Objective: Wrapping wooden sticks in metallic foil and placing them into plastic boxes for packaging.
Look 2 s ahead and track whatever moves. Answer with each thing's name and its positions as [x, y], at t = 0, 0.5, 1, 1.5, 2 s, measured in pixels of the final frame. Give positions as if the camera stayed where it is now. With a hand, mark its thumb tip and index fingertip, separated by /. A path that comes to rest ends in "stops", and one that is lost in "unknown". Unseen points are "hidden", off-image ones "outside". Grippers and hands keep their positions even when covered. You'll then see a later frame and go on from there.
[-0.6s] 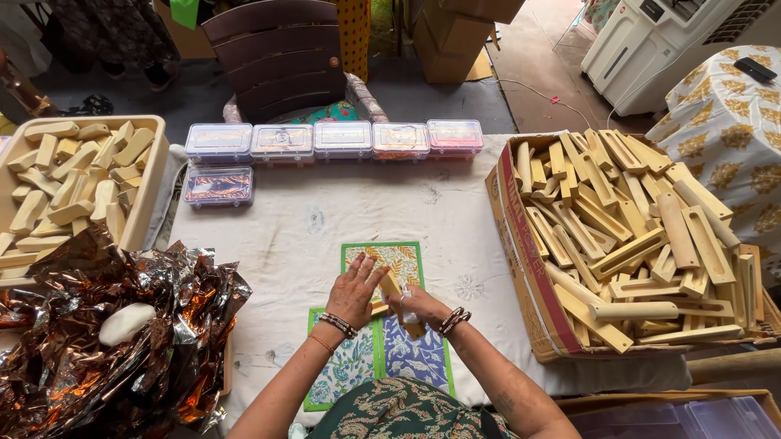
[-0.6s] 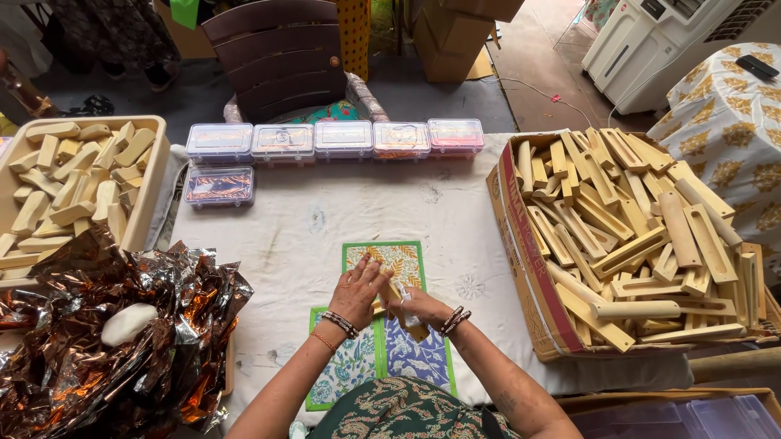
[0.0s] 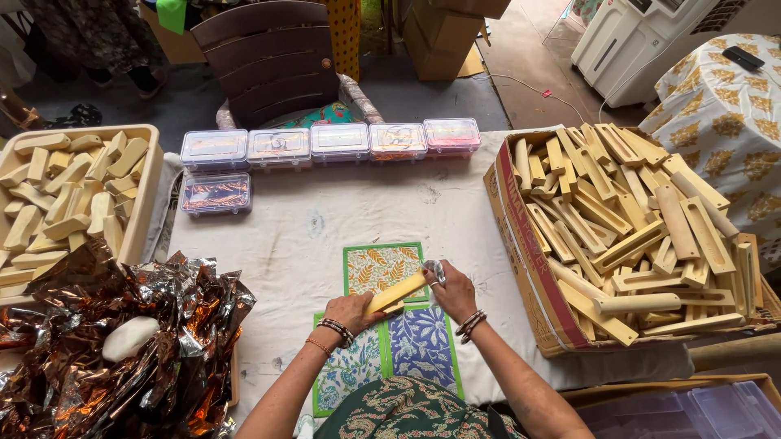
slotted wooden stick: [394, 293] [394, 298] [359, 276] [349, 265] [349, 265]
slotted wooden stick: [389, 309] [389, 309] [389, 309] [383, 301] [412, 292]
small white cloth wad: [433, 271] [415, 275] [428, 296] [433, 288] [436, 264]
left hand: [386, 314]/[368, 308] [396, 312]/[379, 311] [359, 297]/[345, 276] [370, 311]/[363, 310] [396, 297]/[393, 312]
right hand: [424, 277]/[428, 277] [410, 268]/[416, 273] [420, 315]/[425, 290] [435, 295]/[430, 284] [436, 252]/[435, 263]

